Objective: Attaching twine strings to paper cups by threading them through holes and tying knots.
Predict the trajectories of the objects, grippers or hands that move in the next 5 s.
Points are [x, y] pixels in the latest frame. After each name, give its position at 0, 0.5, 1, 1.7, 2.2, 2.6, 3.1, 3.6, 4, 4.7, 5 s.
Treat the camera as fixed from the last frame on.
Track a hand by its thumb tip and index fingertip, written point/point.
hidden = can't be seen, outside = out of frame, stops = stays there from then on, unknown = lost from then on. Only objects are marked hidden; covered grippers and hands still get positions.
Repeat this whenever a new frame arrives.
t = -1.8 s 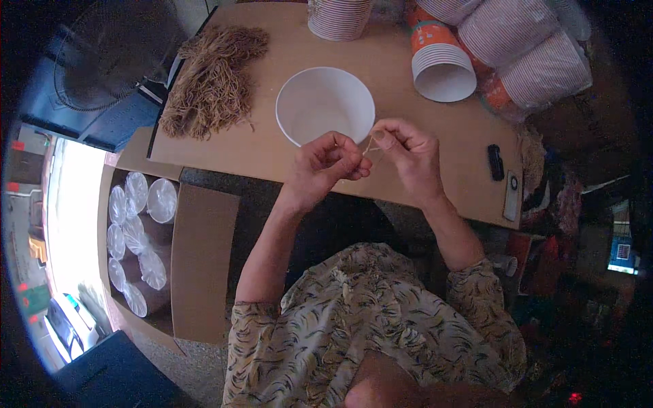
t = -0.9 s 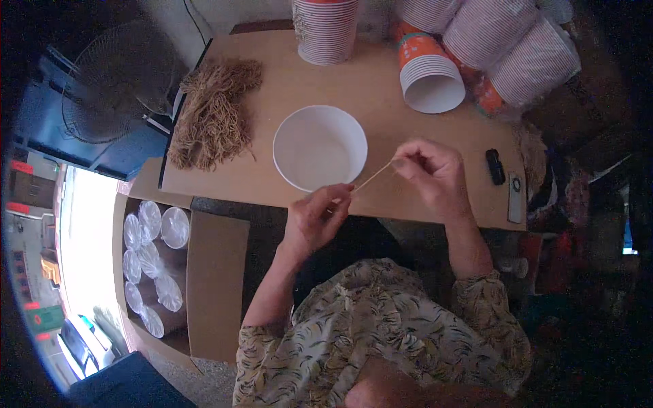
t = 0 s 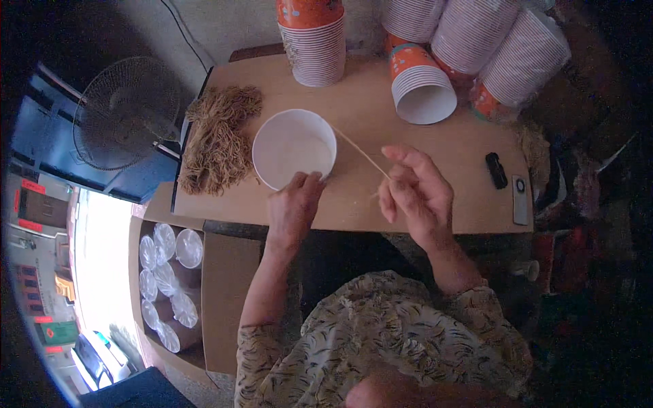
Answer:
orange Halloween paper cup: [295, 150] [300, 140] [300, 140] [300, 140] [300, 140] [300, 140] [300, 140] [304, 137] [314, 180] [323, 182] [324, 180]
piece of brown twine: [371, 161] [355, 153] [364, 168] [404, 165] [394, 179] [369, 194] [367, 189] [308, 138] [311, 187] [319, 180] [320, 180]
left hand: [317, 187]/[316, 179] [363, 202]/[366, 185] [330, 240]/[333, 237] [373, 223]/[352, 184] [418, 265]/[430, 255] [361, 200]/[358, 182] [307, 195]/[309, 187] [282, 171]/[283, 165] [305, 225]/[310, 215] [313, 228]/[317, 218] [313, 227]/[316, 218]
right hand: [396, 180]/[379, 167] [382, 168]/[367, 165] [386, 193]/[375, 190] [424, 186]/[419, 183] [406, 185]/[400, 183] [381, 195]/[378, 192] [377, 193]/[375, 190] [321, 138]/[322, 130] [325, 205]/[331, 201] [342, 206]/[347, 204] [343, 204]/[350, 204]

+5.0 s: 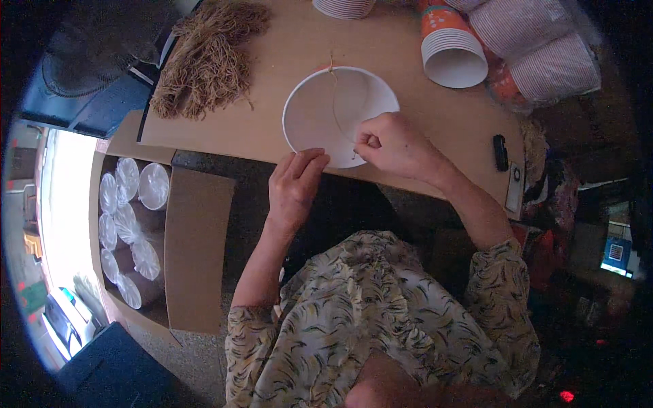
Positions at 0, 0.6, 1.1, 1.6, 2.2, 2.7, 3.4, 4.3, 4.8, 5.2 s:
orange Halloween paper cup: [340, 115] [336, 91] [328, 74] [329, 78] [343, 75] [338, 77] [347, 67] [345, 72] [344, 76] [351, 77]
piece of brown twine: [336, 114] [334, 104] [343, 119] [341, 123] [357, 121] [347, 125] [346, 115] [364, 99] [368, 99] [369, 101]
left hand: [317, 169]/[324, 158] [317, 147]/[322, 139] [345, 128]/[341, 112] [346, 125]/[343, 111] [351, 127]/[349, 114] [338, 115]/[337, 101] [345, 102]/[340, 107] [352, 104]/[359, 103] [348, 103]/[360, 117] [353, 106]/[361, 117]
right hand: [359, 147]/[366, 147] [367, 144]/[367, 138] [364, 125]/[359, 119] [343, 136]/[343, 129] [377, 122]/[378, 116] [364, 133]/[365, 127] [356, 112]/[355, 110] [374, 86]/[373, 91] [380, 82]/[379, 91] [383, 86]/[380, 95]

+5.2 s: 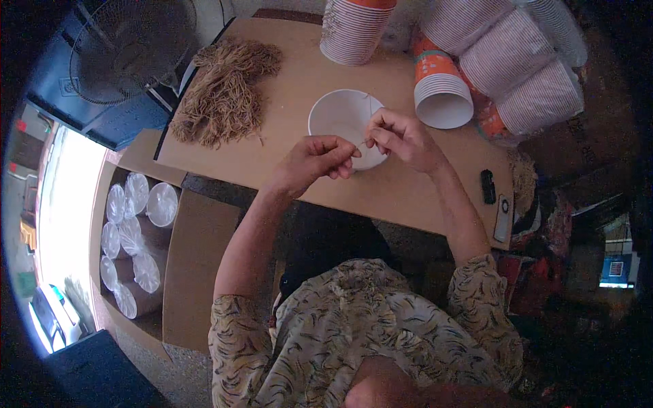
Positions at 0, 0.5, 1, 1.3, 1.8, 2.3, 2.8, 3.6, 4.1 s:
orange Halloween paper cup: [348, 122] [351, 127] [354, 123] [352, 123] [355, 125] [355, 123] [368, 141] stops
piece of brown twine: [362, 144] [359, 143] [354, 142] [352, 144] [348, 143] [351, 143] stops
left hand: [348, 148]/[355, 157] [347, 150]/[352, 149] [349, 148]/[347, 139] [347, 151]/[346, 141] stops
right hand: [374, 131]/[372, 138] [364, 130]/[362, 133] [356, 136]/[358, 140] [354, 135]/[357, 142] [353, 139]/[356, 146] stops

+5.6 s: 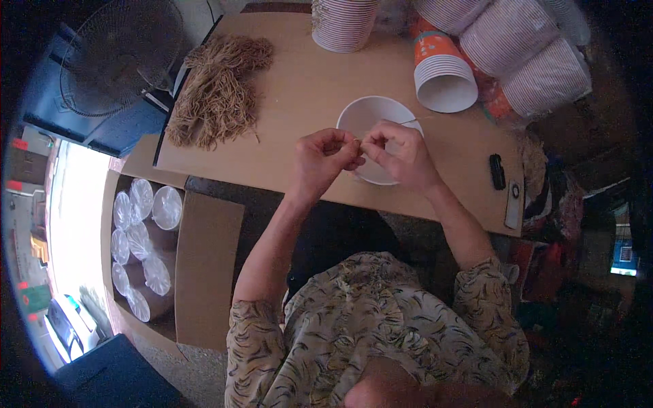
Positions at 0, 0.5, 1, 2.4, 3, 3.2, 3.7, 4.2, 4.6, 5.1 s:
orange Halloween paper cup: [380, 136] [377, 137] [376, 137] [379, 137] [386, 137] [386, 139] [387, 137] [389, 137] [395, 130] [403, 45]
piece of brown twine: [361, 147] [364, 142] [364, 141] [366, 145] [371, 141] [375, 138] [373, 139] [402, 140] [387, 130] hidden
left hand: [355, 141]/[356, 141] [361, 147]/[359, 146] [358, 144]/[360, 144] [359, 147]/[356, 146] [363, 147]/[362, 147] [366, 148]/[366, 148] [369, 146]/[371, 142] [353, 163]/[355, 155] [373, 169]/[376, 153] [331, 91]/[338, 86]
right hand: [366, 149]/[371, 146] [369, 140]/[371, 143] [368, 135]/[367, 138] [376, 141]/[370, 142] [379, 134]/[375, 135] [383, 125]/[379, 126] [378, 132]/[374, 132] [428, 119]/[420, 123] [387, 114]/[378, 114] [434, 119]/[452, 33]

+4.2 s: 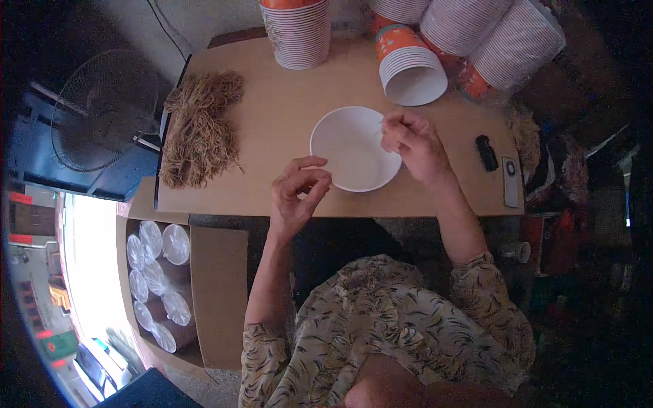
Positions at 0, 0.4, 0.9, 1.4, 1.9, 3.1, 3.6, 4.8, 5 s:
orange Halloween paper cup: [356, 149] [361, 140] [342, 57] outside outside outside stops
piece of brown twine: [369, 149] [349, 144] hidden hidden hidden hidden hidden hidden hidden
orange Halloween paper cup: [416, 85] [416, 85] [416, 85] [416, 85] [416, 85] [416, 85] [413, 88] [393, 126] [365, 146]
left hand: [327, 180]/[328, 172] [349, 182]/[349, 166] [290, 118]/[295, 112] [277, 33]/[288, 26] outside [162, 189]/[195, 162] [380, 86]/[375, 82] [347, 124]/[354, 123] [317, 141]/[331, 148]
right hand: [391, 122]/[385, 128] [346, 128]/[338, 130] [389, 124]/[395, 27] [397, 13]/outside outside outside [441, 83]/[447, 83] [418, 170]/[424, 95] [384, 185]/[388, 109]

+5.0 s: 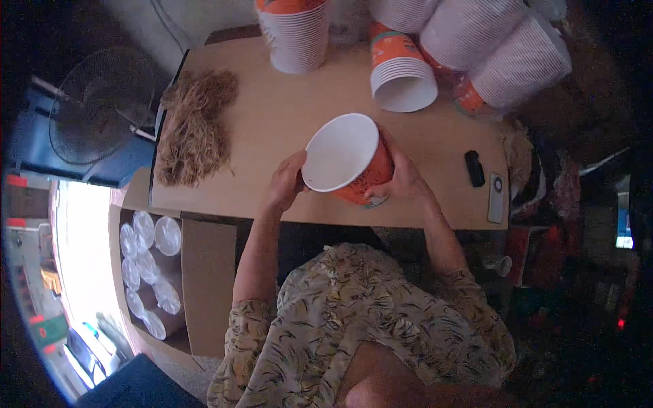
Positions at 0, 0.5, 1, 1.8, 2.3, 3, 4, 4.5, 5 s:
orange Halloween paper cup: [349, 159] [319, 166] [310, 176] [310, 174] [308, 177] [310, 178] [317, 177] [319, 175] [321, 173]
left hand: [303, 152]/[316, 159] [273, 165]/[289, 158] [279, 178]/[290, 175] [273, 177]/[289, 169] [285, 195]/[295, 177] [282, 186]/[292, 169] [298, 198]/[304, 177] [304, 197]/[305, 172] [306, 197]/[309, 175]
right hand: [364, 200]/[374, 126] [317, 193]/[342, 130] [308, 204]/[321, 143] [317, 194]/[326, 149] [314, 206]/[315, 163] [316, 200]/[325, 163] [320, 201]/[308, 170] [323, 198]/[305, 171] [325, 196]/[309, 169]

